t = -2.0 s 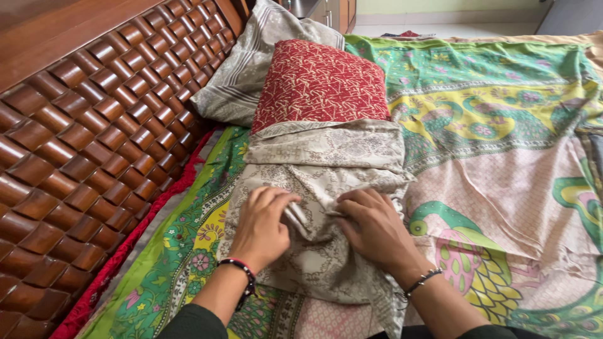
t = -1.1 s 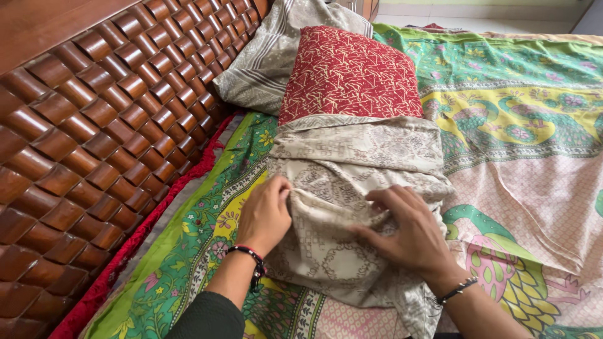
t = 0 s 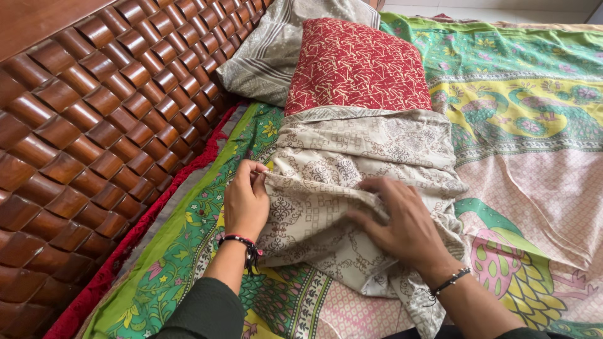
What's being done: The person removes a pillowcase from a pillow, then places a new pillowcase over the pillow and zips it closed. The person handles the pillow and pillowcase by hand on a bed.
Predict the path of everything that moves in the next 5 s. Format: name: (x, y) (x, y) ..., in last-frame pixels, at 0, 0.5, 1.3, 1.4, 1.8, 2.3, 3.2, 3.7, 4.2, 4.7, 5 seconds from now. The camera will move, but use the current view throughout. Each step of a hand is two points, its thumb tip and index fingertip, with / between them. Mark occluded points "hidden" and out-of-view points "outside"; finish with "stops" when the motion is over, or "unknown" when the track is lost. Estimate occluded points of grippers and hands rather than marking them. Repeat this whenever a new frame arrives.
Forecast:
beige patterned pillowcase: (360, 196) (360, 189) (357, 195) (355, 195) (357, 197) (358, 196) (358, 198) (356, 197) (358, 197) (346, 197) (342, 196)
left hand: (261, 177)/(261, 171) (259, 169)/(260, 163) (296, 211)/(280, 185) (289, 214)/(282, 196) (286, 209)/(284, 209) (293, 208)/(276, 206) (304, 186)/(289, 194) (338, 216)/(344, 194) (321, 194)/(321, 181) (430, 239)/(442, 193) (405, 206)/(419, 194)
right hand: (349, 215)/(363, 186) (349, 226)/(357, 179) (356, 220)/(357, 194) (358, 222)/(358, 203) (355, 222)/(361, 210) (352, 230)/(365, 206) (370, 232)/(388, 201) (385, 220)/(390, 198) (428, 225)/(436, 210) (437, 229)/(442, 222) (451, 221)/(446, 201)

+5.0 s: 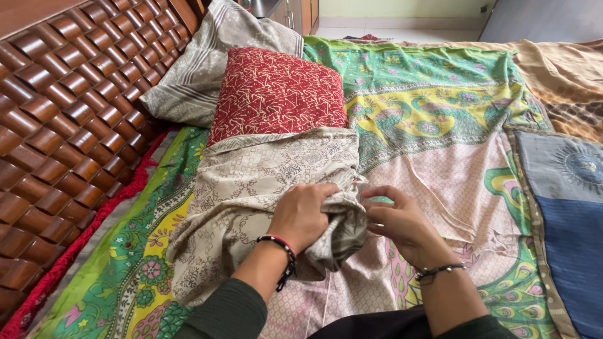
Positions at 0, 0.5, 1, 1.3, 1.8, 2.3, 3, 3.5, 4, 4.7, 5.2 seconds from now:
beige patterned pillowcase: (269, 207) (265, 194) (273, 195) (278, 195) (275, 199) (272, 203) (265, 213) (263, 206) (249, 199) (256, 193) (254, 197)
left hand: (326, 208)/(338, 196) (309, 195)/(331, 172) (319, 209)/(341, 176) (327, 180)/(338, 166) (316, 186)/(324, 181) (318, 214)/(325, 190) (296, 215)/(307, 205) (303, 218)/(337, 182) (296, 194)/(316, 176) (294, 190)/(317, 163) (291, 177)/(302, 164)
right hand: (369, 216)/(365, 198) (345, 204)/(347, 195) (373, 188)/(372, 186) (366, 179)/(359, 185) (326, 224)/(353, 194) (342, 217)/(347, 205) (328, 251)/(346, 195) (328, 228)/(330, 206) (354, 190)/(332, 201) (333, 218)/(325, 213) (321, 221)/(313, 219)

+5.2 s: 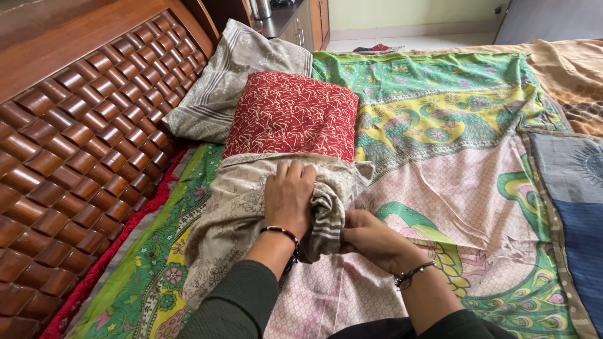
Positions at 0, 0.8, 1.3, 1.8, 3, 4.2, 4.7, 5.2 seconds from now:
beige patterned pillowcase: (262, 212) (263, 227) (276, 229) (272, 231) (275, 229) (285, 233) (274, 231) (272, 237)
left hand: (297, 191)/(307, 179) (307, 220)/(326, 196) (240, 243)/(250, 199) (224, 233)/(244, 224) (213, 222)/(217, 207) (236, 209)/(207, 199) (212, 207)/(209, 205) (223, 199)/(219, 206)
right hand: (328, 234)/(320, 232) (337, 231)/(335, 211) (336, 223)/(338, 207) (320, 246)/(311, 183) (281, 239)/(292, 212) (268, 233)/(273, 222) (259, 244)/(271, 211) (276, 235)/(276, 213)

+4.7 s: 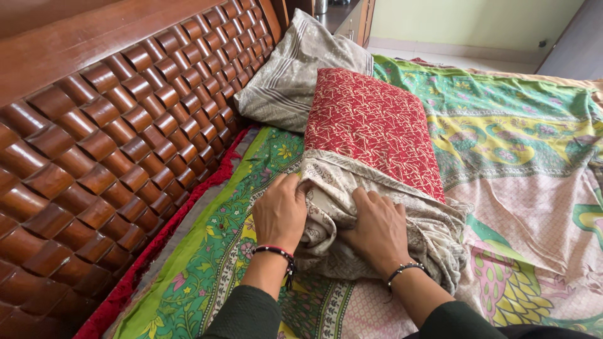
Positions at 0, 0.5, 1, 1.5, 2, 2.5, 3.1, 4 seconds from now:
beige patterned pillowcase: (358, 221) (358, 226) (356, 234) (358, 236) (359, 241) (377, 244) (378, 240) (367, 246)
left hand: (301, 187)/(297, 185) (323, 181)/(310, 187) (305, 215)/(318, 187) (319, 225)/(328, 197) (299, 227)/(312, 193) (360, 214)/(350, 204) (352, 225)/(368, 206) (361, 199)/(356, 189)
right hand: (339, 232)/(355, 202) (355, 225)/(359, 204) (347, 230)/(355, 217) (355, 231)/(357, 211) (353, 248)/(361, 211) (435, 243)/(425, 206) (413, 252)/(399, 217) (433, 212)/(437, 213)

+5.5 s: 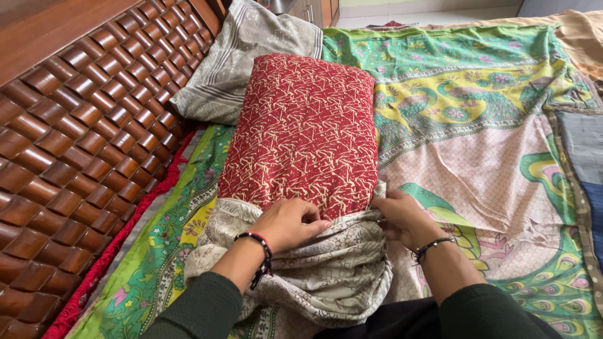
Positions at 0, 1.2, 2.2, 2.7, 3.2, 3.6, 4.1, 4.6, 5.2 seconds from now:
beige patterned pillowcase: (311, 264) (312, 255) (311, 261) (305, 265) (291, 270) (280, 267) (291, 275) (297, 287) (298, 278)
red patterned pillow: (304, 137) (301, 132) (307, 135) (299, 138) (303, 139) (299, 141) (302, 144) (301, 142) (293, 143)
left hand: (327, 227)/(312, 231) (325, 150)/(315, 160) (265, 200)/(259, 201) (219, 195)/(223, 203) (241, 193)/(245, 190) (232, 193)/(228, 200) (223, 239)/(233, 228) (269, 234)/(255, 203) (231, 201)/(218, 178)
right hand: (373, 204)/(372, 200) (358, 219)/(352, 209) (356, 181)/(370, 152) (294, 204)/(298, 183) (277, 202)/(272, 179) (285, 185)/(287, 184) (294, 186)/(297, 178) (290, 179)/(290, 174) (266, 225)/(276, 180)

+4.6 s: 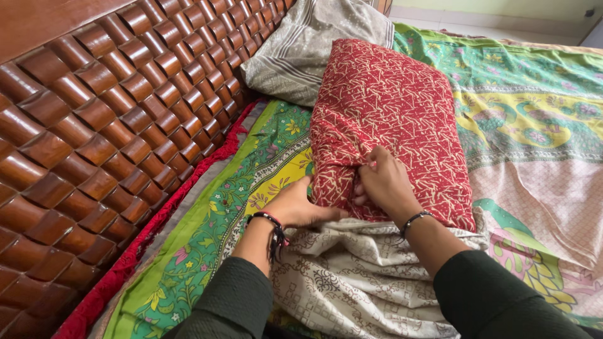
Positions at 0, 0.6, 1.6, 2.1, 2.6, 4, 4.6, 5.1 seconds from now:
beige patterned pillowcase: (363, 278) (364, 269) (378, 288) (385, 285) (379, 273) (579, 255) outside outside
red patterned pillow: (389, 134) (384, 133) (379, 142) (380, 138) (369, 137) (362, 165) stops
left hand: (342, 219)/(323, 185) (300, 178)/(289, 153) (354, 232)/(375, 181) (358, 211)/(391, 184) (325, 156)/(329, 149) (524, 269)/(494, 236) outside (563, 233)/(535, 181)
right hand: (367, 169)/(365, 164) (340, 209)/(354, 166) (380, 258)/(373, 189) (405, 257)/(420, 169) (386, 246)/(424, 175) outside outside outside

